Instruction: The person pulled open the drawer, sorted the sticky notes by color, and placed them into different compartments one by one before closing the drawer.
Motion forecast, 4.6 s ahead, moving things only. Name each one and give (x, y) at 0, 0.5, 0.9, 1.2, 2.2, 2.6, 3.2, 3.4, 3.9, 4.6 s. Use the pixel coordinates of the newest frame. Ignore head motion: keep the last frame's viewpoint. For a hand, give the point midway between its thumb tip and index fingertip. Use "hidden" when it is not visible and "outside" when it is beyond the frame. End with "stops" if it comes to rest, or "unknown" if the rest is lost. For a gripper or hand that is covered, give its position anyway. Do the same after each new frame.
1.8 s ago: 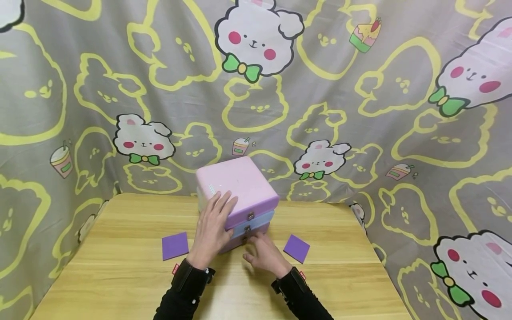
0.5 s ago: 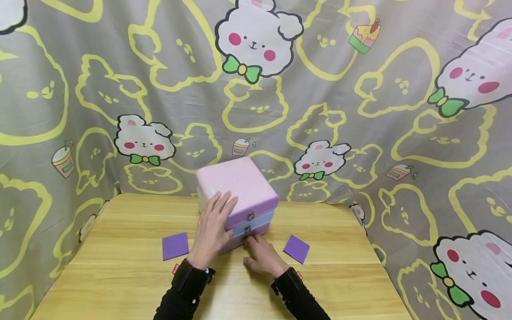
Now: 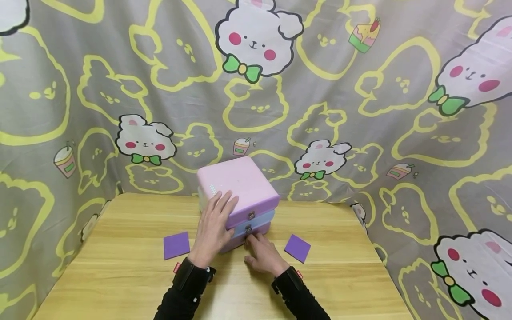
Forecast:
purple drawer: (240, 241) (243, 241) (245, 243) (246, 245) (249, 248) stops
right hand: (246, 252) (248, 257) (251, 262) (252, 266) (256, 277) (257, 278) (260, 273) (262, 264) (287, 244) (299, 238)

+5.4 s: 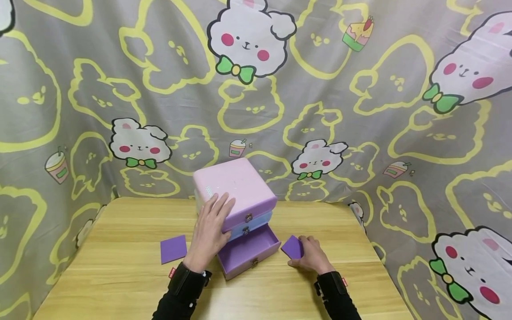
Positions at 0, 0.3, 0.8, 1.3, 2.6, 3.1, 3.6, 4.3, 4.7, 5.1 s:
purple sticky note pad: (294, 248) (293, 248) (294, 249) (297, 249) (292, 230) (282, 227) (264, 234) (249, 243) (247, 245) (246, 246)
right hand: (296, 253) (297, 257) (298, 257) (303, 250) (303, 231) (293, 229) (275, 235) (259, 244) (257, 247) (255, 248)

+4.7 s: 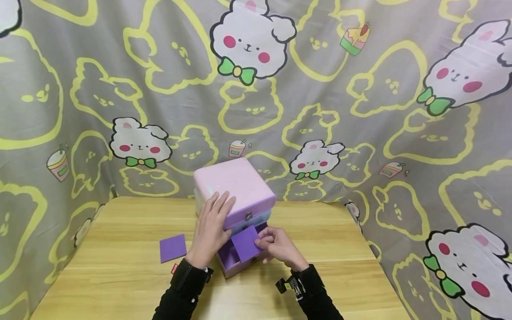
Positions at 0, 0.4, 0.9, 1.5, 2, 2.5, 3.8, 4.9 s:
right hand: (256, 245) (255, 246) (254, 245) (255, 245) (255, 246) (257, 247) (257, 256) (255, 258)

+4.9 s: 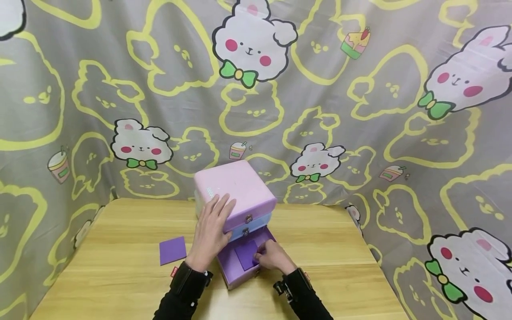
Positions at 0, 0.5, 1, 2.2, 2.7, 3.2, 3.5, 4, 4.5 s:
right hand: (255, 260) (257, 252) (265, 234) (266, 204) (261, 197) (259, 192) (258, 190) (255, 184) (253, 184)

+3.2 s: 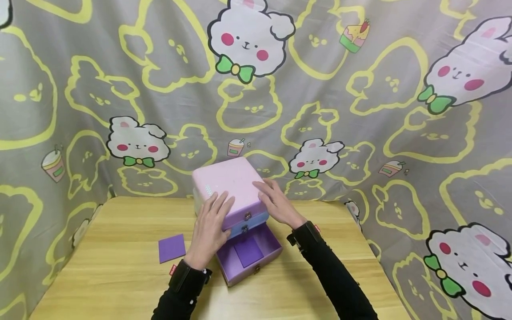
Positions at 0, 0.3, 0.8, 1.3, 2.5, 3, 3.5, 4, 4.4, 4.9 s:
left hand: (231, 216) (231, 216) (231, 217) (231, 217) (231, 217) (231, 217) (231, 215) (200, 198) (185, 198) (181, 210)
right hand: (257, 189) (257, 188) (254, 182) (251, 181) stops

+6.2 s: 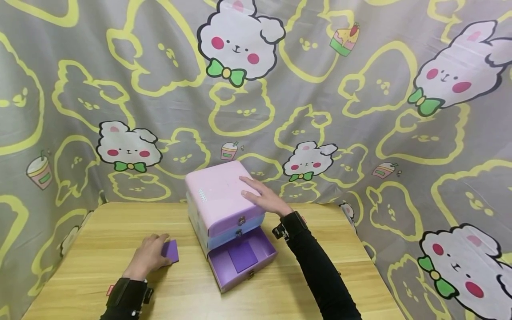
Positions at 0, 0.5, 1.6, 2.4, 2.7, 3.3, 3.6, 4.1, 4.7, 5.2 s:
purple sticky note pad: (169, 252) (170, 253) (169, 254) (162, 260) (163, 262) (164, 261) (163, 263) (162, 262) (169, 261) (175, 263)
left hand: (167, 251) (166, 255) (166, 257) (158, 250) (158, 251) (159, 253) (158, 254) (155, 255) (159, 256) (165, 258)

